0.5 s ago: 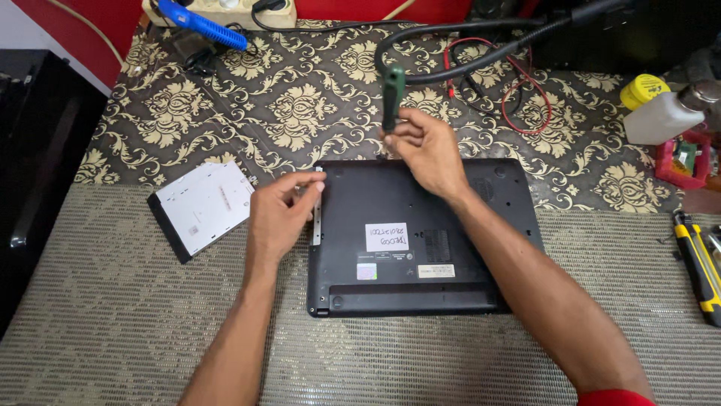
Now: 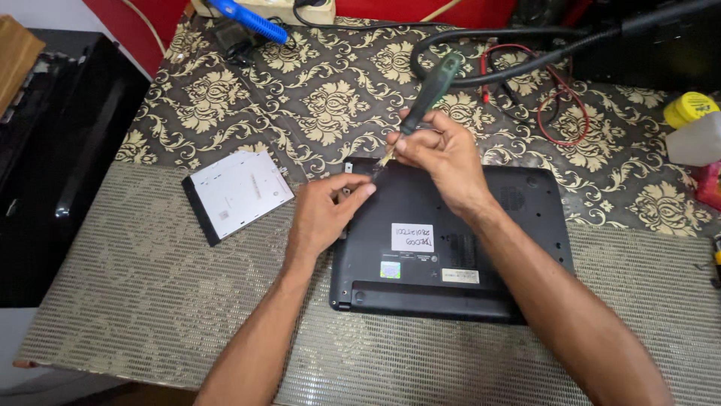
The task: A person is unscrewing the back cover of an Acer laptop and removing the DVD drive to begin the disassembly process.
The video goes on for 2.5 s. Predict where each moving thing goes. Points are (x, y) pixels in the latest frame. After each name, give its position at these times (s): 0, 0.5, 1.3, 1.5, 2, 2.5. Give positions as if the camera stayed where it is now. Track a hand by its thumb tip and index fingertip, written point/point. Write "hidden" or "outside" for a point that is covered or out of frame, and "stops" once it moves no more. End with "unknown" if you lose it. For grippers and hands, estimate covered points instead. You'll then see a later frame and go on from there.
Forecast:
green-handled screwdriver: (417, 113) (395, 120) (378, 112) (358, 122) (359, 117) (361, 113)
left hand: (368, 191)/(369, 181) (358, 192)/(351, 186) (342, 200)/(337, 178) stops
right hand: (396, 145)/(402, 117) (373, 158)/(380, 122) (366, 123)/(390, 82) (339, 143)/(362, 111) (346, 140)/(360, 123) (348, 132)/(354, 122)

